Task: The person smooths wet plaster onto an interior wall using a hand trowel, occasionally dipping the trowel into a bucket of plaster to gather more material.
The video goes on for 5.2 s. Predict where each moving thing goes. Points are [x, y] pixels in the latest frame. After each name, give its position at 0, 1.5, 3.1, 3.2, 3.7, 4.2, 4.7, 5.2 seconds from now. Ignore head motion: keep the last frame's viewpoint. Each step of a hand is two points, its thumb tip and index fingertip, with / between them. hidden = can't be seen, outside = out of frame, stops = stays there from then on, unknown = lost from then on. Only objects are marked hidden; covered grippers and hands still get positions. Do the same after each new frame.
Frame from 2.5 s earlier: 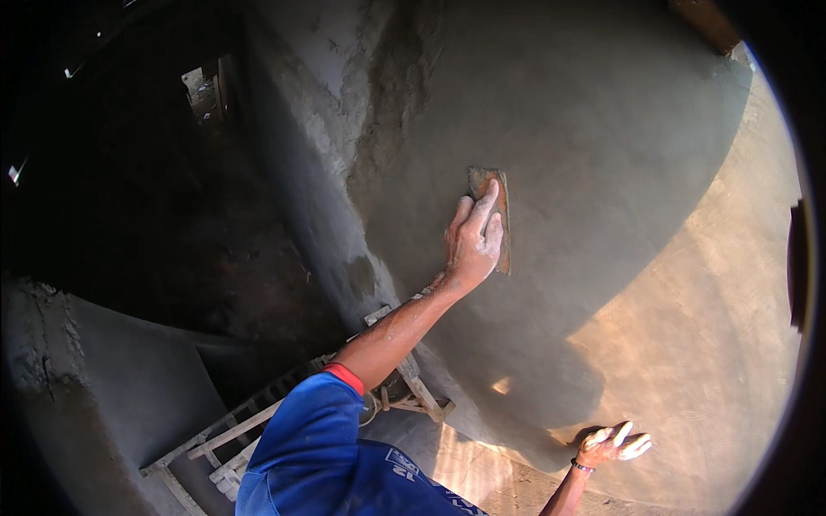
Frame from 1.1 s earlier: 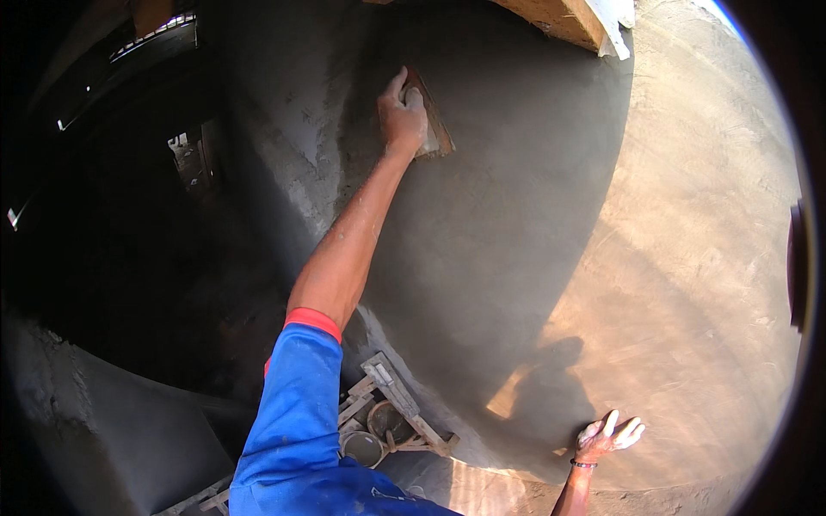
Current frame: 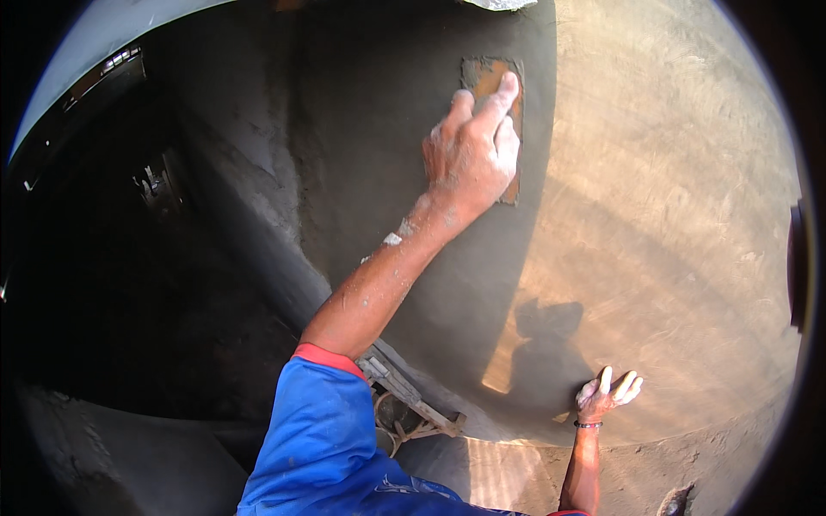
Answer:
wooden plastering trowel: [493, 129] [507, 94] [405, 220] [413, 235] [371, 247] [363, 246] [418, 250] [419, 237]
left hand: [504, 127]/[507, 85] [516, 75]/[500, 31] [396, 211]/[384, 188] [409, 228]/[396, 203] [361, 236]/[350, 221] [350, 236]/[340, 224] [413, 240]/[400, 218] [408, 219]/[396, 197]
right hand: [599, 380]/[610, 365] [599, 376]/[607, 361] [702, 338]/[727, 308] [702, 338]/[727, 309] stops

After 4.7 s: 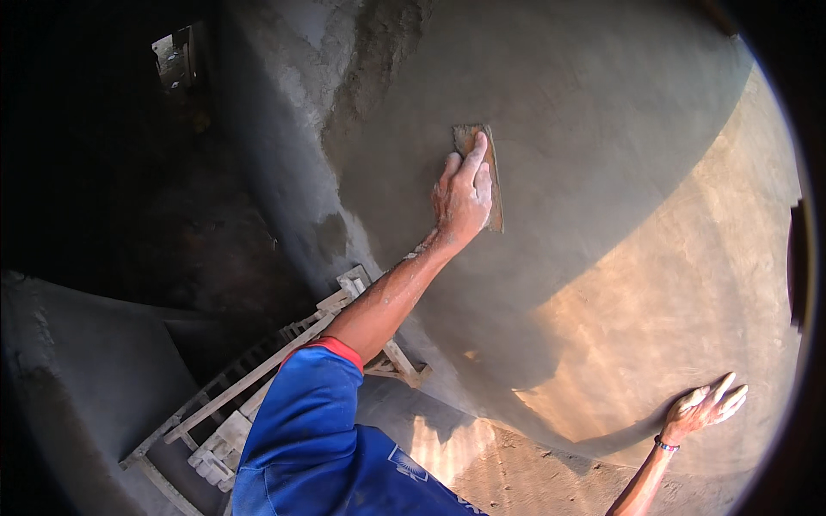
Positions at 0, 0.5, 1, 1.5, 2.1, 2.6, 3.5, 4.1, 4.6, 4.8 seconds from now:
wooden plastering trowel: [479, 177] [491, 163] [498, 129] [479, 70] outside [594, 132] [628, 170] [587, 149] [527, 116] [582, 57]
left hand: [478, 163]/[471, 134] [488, 138]/[481, 109] [506, 106]/[502, 72] [479, 43]/[473, 14] outside [601, 127]/[625, 96] [630, 176]/[657, 151] [590, 149]/[616, 120] [540, 96]/[552, 66] [585, 32]/[592, 9]

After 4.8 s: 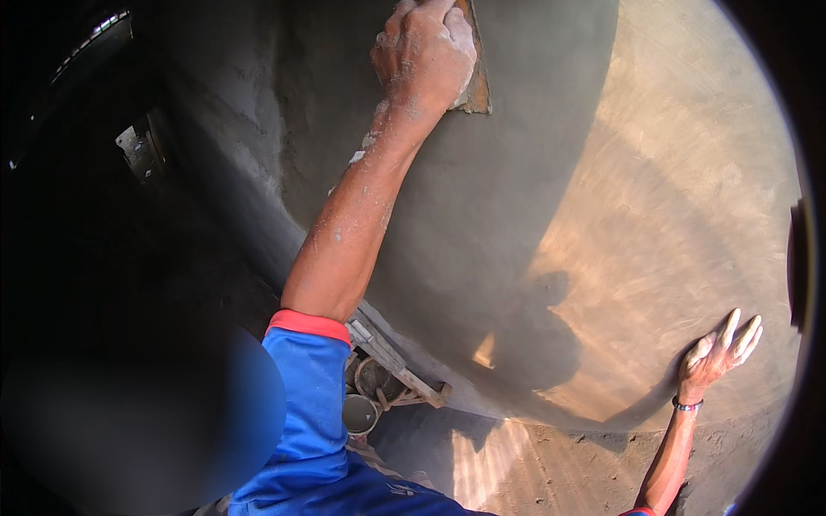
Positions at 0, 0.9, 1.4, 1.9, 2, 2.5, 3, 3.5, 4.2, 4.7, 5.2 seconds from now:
wooden plastering trowel: [462, 54] [464, 108] [455, 66] [455, 209] [507, 213] [504, 252] [448, 234] [502, 264] [554, 249] [514, 289] [504, 406]
left hand: [454, 29]/[455, 0] [473, 101]/[474, 63] [436, 2]/outside [473, 220]/[475, 189] [505, 234]/[517, 204] [507, 261]/[520, 233] [460, 232]/[458, 201] [510, 261]/[529, 235] [546, 268]/[578, 243] [518, 297]/[537, 272] [499, 401]/[503, 378]

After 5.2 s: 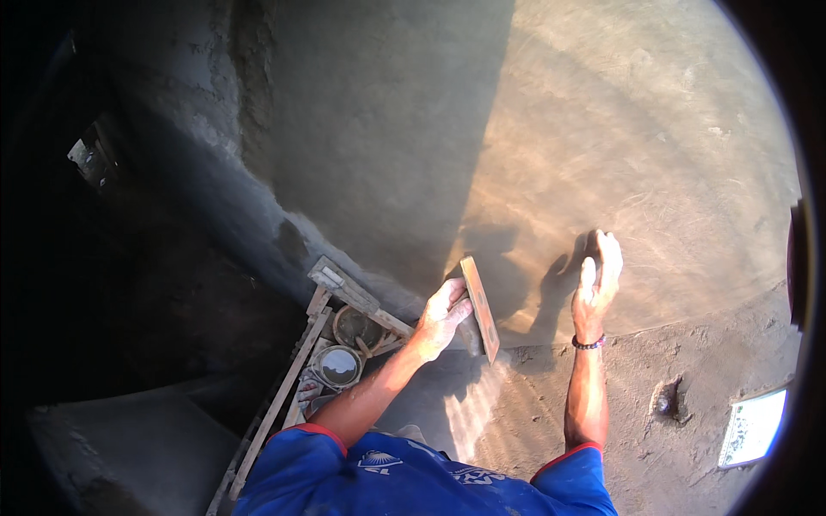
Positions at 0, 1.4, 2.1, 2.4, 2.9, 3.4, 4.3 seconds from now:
wooden plastering trowel: [478, 307] [583, 116] [458, 188] [464, 132] [427, 136] [425, 157] [447, 124]
left hand: [471, 301]/[471, 280] [381, 315]/[380, 297] [386, 333]/[386, 322] [386, 325]/[385, 316] [412, 335]/[411, 324] [421, 333]/[421, 321] [408, 332]/[407, 321]
right hand: [585, 257]/[595, 232] [582, 147]/[577, 97] [468, 194]/[453, 168] [478, 148]/[462, 107] [447, 149]/[423, 114] [433, 162]/[414, 132] [463, 133]/[433, 98]

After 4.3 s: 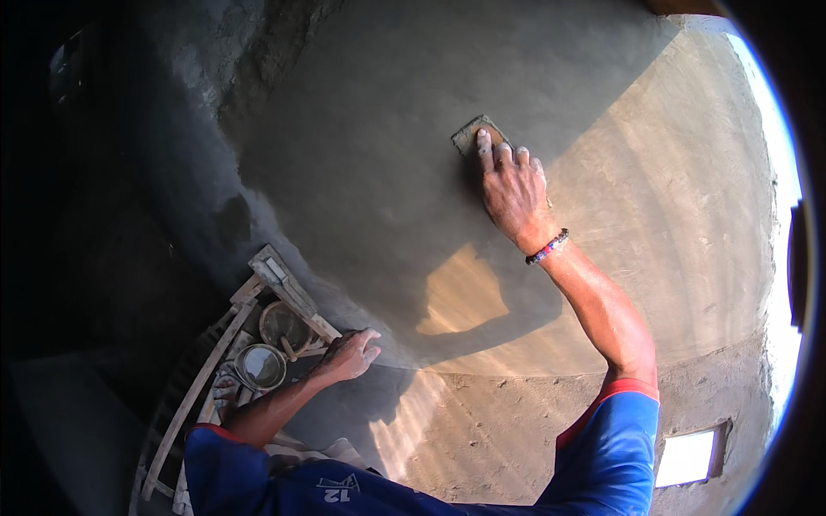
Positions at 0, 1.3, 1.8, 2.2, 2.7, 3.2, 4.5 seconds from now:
wooden plastering trowel: [497, 163] [473, 120] [446, 92] [546, 103] [448, 188] [408, 150] [554, 180]
left hand: [372, 351]/[370, 338] [373, 370]/[370, 357] [335, 354]/[332, 341] [275, 365]/[268, 355] [264, 374]/[257, 363] [286, 353]/[281, 340] [330, 324]/[325, 311]
right hand: [506, 176]/[496, 133] [481, 135]/[477, 96] [453, 108]/[449, 68] [536, 108]/[526, 61] [459, 191]/[439, 155] [416, 159]/[402, 128] [551, 199]/[559, 154]

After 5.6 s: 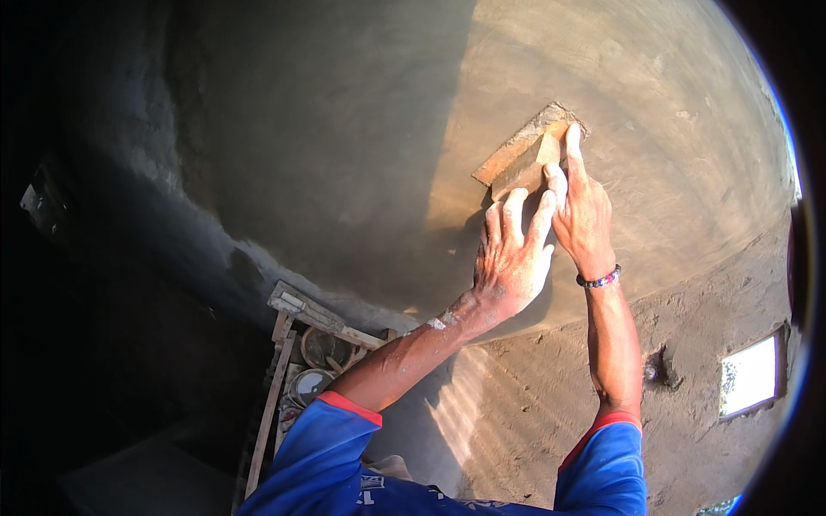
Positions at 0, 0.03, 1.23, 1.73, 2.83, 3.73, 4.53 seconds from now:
wooden plastering trowel: [530, 155] [533, 155] [468, 217] [433, 182] [448, 232] [387, 220] [391, 195]
left hand: [542, 248]/[547, 197] [545, 239]/[551, 190] [476, 231]/[483, 204] [437, 205]/[436, 177] [455, 238]/[458, 216] [403, 220]/[384, 202] [398, 206]/[380, 186]
right hand: [551, 169]/[575, 126] [554, 171]/[577, 128] [616, 195]/[627, 172] stops

